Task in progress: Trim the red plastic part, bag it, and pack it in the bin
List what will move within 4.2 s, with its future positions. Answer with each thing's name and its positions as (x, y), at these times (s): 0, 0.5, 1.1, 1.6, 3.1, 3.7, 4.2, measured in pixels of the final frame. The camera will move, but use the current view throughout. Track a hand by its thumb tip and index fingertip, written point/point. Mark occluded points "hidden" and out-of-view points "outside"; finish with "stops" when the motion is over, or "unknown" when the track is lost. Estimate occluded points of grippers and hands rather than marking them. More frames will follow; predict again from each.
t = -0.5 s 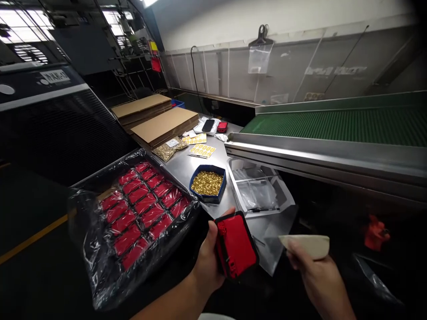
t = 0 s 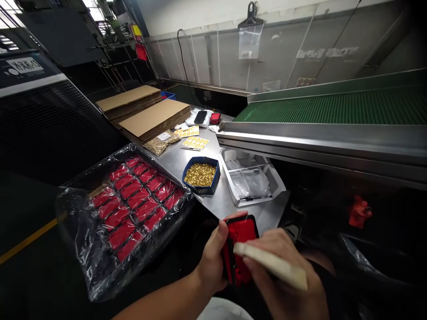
red and black plastic part: (240, 247) (239, 244) (232, 252) (239, 260) (220, 252) (220, 251) (243, 246)
beige half-round pad: (272, 265) (301, 229) (278, 219) (266, 213) stops
small metal clippers: (244, 228) (244, 228) (244, 228) (244, 228) (252, 235) (252, 236) (267, 224)
left hand: (221, 219)/(241, 213) (217, 214)/(242, 213) (220, 241)/(236, 219) (257, 310)/(248, 232) (201, 219)/(236, 226) (202, 221)/(225, 220) (207, 228)/(223, 227)
right hand: (255, 262)/(253, 254) (272, 225)/(277, 218) (258, 216)/(256, 211) (255, 232)/(252, 233) (252, 237)/(257, 237) (253, 236)/(256, 231) (267, 226)/(256, 224)

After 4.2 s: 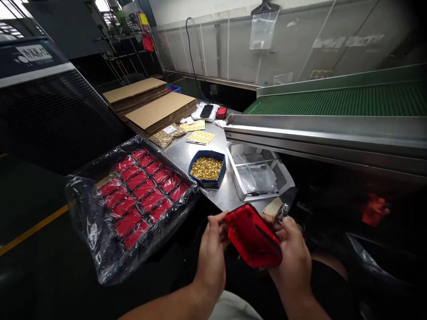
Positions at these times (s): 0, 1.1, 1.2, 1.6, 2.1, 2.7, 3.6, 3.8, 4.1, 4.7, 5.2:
red and black plastic part: (254, 236) (242, 264) (243, 266) (245, 270) (244, 265) (254, 256) (267, 262) (272, 259) (274, 259) (277, 277) (267, 278)
small metal clippers: (282, 213) (237, 238) (238, 239) (243, 240) (242, 244) (277, 246) (270, 224) (288, 218) (297, 235) (290, 239) (280, 242)
left hand: (215, 217)/(231, 218) (217, 214)/(244, 216) (219, 215)/(246, 218) (220, 215)/(250, 221) (219, 214)/(249, 217) (224, 217)/(245, 222) (265, 268)/(267, 237) (275, 290)/(262, 240) (264, 267)/(257, 244) (262, 252)/(263, 255) (249, 231)/(258, 258)
right hand: (277, 217)/(265, 216) (245, 251)/(240, 251) (246, 252)/(242, 251) (252, 255)/(245, 254) (247, 255)/(242, 252) (284, 256)/(272, 246) (277, 225)/(272, 241) (292, 220)/(278, 228) (299, 235)/(284, 234) (292, 234)/(283, 240) (283, 236)/(274, 242)

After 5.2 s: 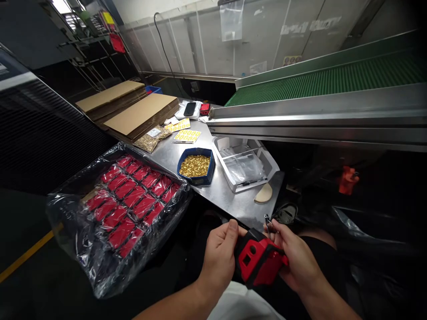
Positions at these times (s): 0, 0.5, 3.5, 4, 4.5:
red and black plastic part: (260, 260) (265, 269) hidden hidden (233, 273)
small metal clippers: (269, 224) (266, 224) hidden hidden (249, 211)
left hand: (237, 218)/(249, 243) (264, 245)/(267, 242) unknown
right hand: (272, 219)/(265, 226) (272, 225)/(267, 236) unknown

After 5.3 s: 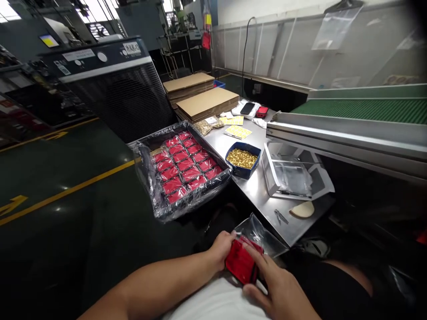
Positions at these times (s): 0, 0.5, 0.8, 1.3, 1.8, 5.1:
red and black plastic part: (242, 260) (235, 237) (245, 230) (198, 175) (168, 140) hidden
clear plastic bag: (257, 238) (237, 215) (243, 213) (197, 168) (167, 139) hidden
brown cardboard sheet: (207, 101) (207, 101) (207, 101) (207, 101) (207, 101) (179, 172)
left hand: (237, 229)/(235, 239) (225, 217)/(222, 224) (232, 217)/(227, 222) (217, 217)/(232, 234) (174, 139)/(169, 135) (174, 145)/(167, 142)
right hand: (249, 282)/(246, 247) (247, 256)/(249, 256) (259, 249)/(255, 249) unknown

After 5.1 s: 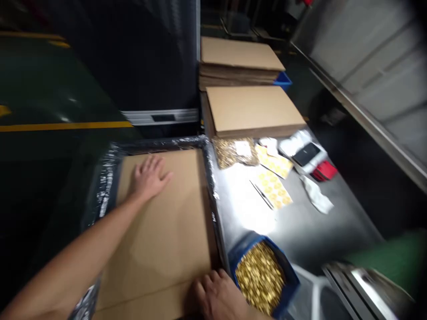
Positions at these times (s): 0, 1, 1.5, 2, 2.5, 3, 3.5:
brown cardboard sheet: (160, 233) (165, 224) (138, 286) stops
left hand: (173, 174)/(167, 161) (197, 279)/(207, 258) outside unknown

